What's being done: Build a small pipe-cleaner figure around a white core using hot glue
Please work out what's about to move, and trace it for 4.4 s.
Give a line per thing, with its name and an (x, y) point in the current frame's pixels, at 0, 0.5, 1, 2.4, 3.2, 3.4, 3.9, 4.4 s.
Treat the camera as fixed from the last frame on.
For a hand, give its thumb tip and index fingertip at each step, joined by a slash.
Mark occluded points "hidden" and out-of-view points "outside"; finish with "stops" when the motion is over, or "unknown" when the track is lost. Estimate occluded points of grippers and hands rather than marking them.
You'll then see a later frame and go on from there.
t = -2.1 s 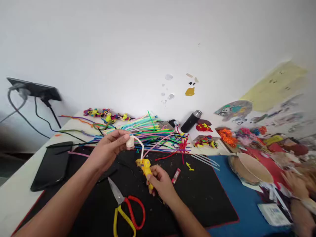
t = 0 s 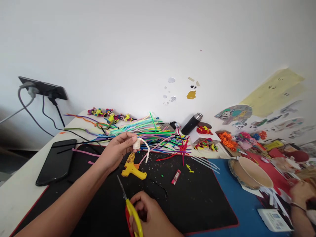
red and yellow scissors: (128, 205) (129, 203) (133, 201) (150, 180) (156, 176) (155, 176) (155, 177) (159, 179)
white wrapped figure core: (137, 145) (138, 144) (137, 143) (136, 146) (146, 156) stops
short white pipe cleaner piece: (148, 147) (149, 148) (148, 146) (148, 146) (160, 155) (160, 156) (157, 159) (156, 167)
left hand: (138, 137)/(137, 140) (138, 138)/(137, 140) (137, 136)/(136, 139) (141, 139)/(137, 141) (151, 149)/(146, 151) (152, 150)/(146, 153) (152, 152)/(147, 154) (149, 149)/(149, 150)
right hand: (125, 223)/(129, 208) (135, 203)/(130, 198) (136, 212)/(130, 201) (159, 189)/(142, 170) (158, 175)/(149, 165) (156, 174)/(148, 167) (156, 176)/(147, 174) (159, 178)/(151, 173)

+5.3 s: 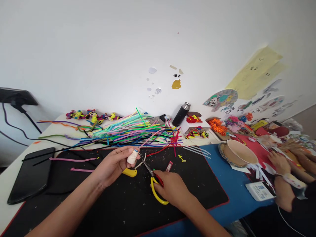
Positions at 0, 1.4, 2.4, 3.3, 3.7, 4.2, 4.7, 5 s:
red and yellow scissors: (154, 179) (146, 180) (150, 179) (151, 181) (150, 181) (156, 178) (168, 166) (164, 171)
white wrapped figure core: (133, 157) (136, 157) (139, 159) (139, 162) stops
left hand: (136, 149)/(138, 151) (140, 152)/(136, 154) (142, 157)/(139, 160) (144, 159)/(141, 162) (145, 159)/(141, 162) (144, 155)/(141, 158) stops
right hand: (156, 184)/(153, 174) (143, 179)/(138, 169) (146, 178)/(139, 175) (148, 180)/(141, 179) (149, 179)/(141, 181) (151, 180)/(150, 173) (168, 170)/(167, 163) (165, 178)/(164, 166)

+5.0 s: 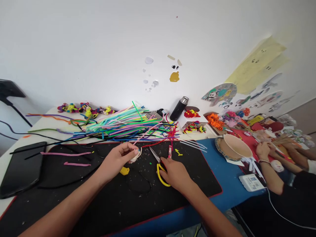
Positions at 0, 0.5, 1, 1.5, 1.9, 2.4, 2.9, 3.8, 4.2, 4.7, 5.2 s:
yellow hot glue gun: (124, 170) (124, 170) (124, 170) (124, 170) (124, 170) (124, 170) (124, 170) (124, 170) (124, 170) (124, 170) (113, 163)
red and yellow scissors: (160, 165) (158, 166) (153, 155) stops
white wrapped figure core: (135, 155) (134, 155) (136, 164) (138, 167) (142, 162) (143, 162) (142, 162) (141, 163) (141, 164) (128, 145) (117, 137)
left hand: (140, 150)/(138, 153) (137, 147)/(138, 150) (142, 157)/(143, 160) (144, 159)/(144, 164) (146, 161)/(145, 156) (147, 161)/(146, 160) (146, 162)/(145, 161) (146, 164)/(147, 163) (147, 165)/(148, 165) (132, 146)/(131, 143) (121, 137)/(120, 134)
right hand: (161, 171)/(161, 159) (157, 164)/(154, 159) (144, 163)/(141, 153) (144, 166)/(141, 161) (145, 164)/(142, 158) (146, 165)/(143, 159) (145, 162)/(143, 159) (146, 158)/(146, 162) (147, 159)/(147, 162) (156, 156)/(153, 158) (115, 176)/(122, 158)

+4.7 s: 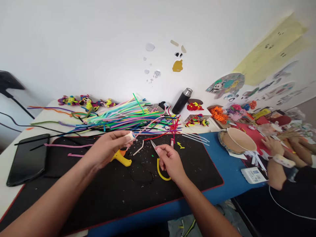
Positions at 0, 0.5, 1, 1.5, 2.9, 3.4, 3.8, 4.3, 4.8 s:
yellow hot glue gun: (121, 158) (115, 154) (118, 153) (146, 146) (149, 146) stops
white wrapped figure core: (129, 138) (118, 129) (112, 126) (116, 128) (128, 138) stops
left hand: (133, 138)/(133, 136) (121, 129)/(121, 126) (116, 125)/(116, 124) (122, 127)/(122, 126) (133, 138)/(133, 136) (135, 139)/(134, 138) stops
right hand: (158, 148)/(155, 151) (118, 167)/(124, 151) (122, 161)/(123, 154) (148, 149)/(143, 152) (145, 150)/(144, 157) (146, 149)/(144, 157) (145, 150)/(144, 159) stops

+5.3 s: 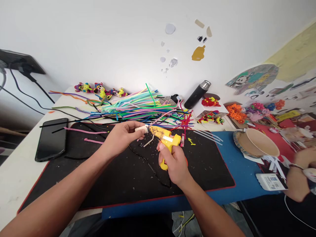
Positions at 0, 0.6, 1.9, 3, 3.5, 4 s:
right hand: (159, 143)/(158, 155) (160, 143)/(159, 156) (160, 145)/(162, 161) (159, 146)/(160, 161) (161, 145)/(158, 156) (162, 144)/(158, 154)

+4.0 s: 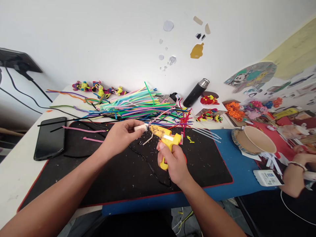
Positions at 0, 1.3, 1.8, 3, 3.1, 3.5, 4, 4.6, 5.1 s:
yellow hot glue gun: (167, 140) (168, 138) (169, 138) (129, 149) (126, 150) (135, 162) stops
white wrapped figure core: (141, 128) (143, 131) (144, 131) (134, 120) (133, 121) (136, 124) (144, 132) (146, 133) (146, 134)
left hand: (149, 128)/(146, 128) (149, 131)/(148, 130) (149, 131)/(149, 130) (141, 122)/(138, 119) (141, 123)/(138, 120) (142, 125)/(141, 124) (144, 133)/(150, 130) (146, 135)/(151, 131) (149, 136)/(151, 132)
right hand: (160, 142)/(156, 151) (161, 141)/(157, 150) (162, 140)/(159, 149) (124, 159)/(133, 150) (123, 160)/(131, 149) (148, 136)/(147, 137) (157, 127)/(150, 133) (154, 130)/(151, 138) (155, 131)/(153, 139)

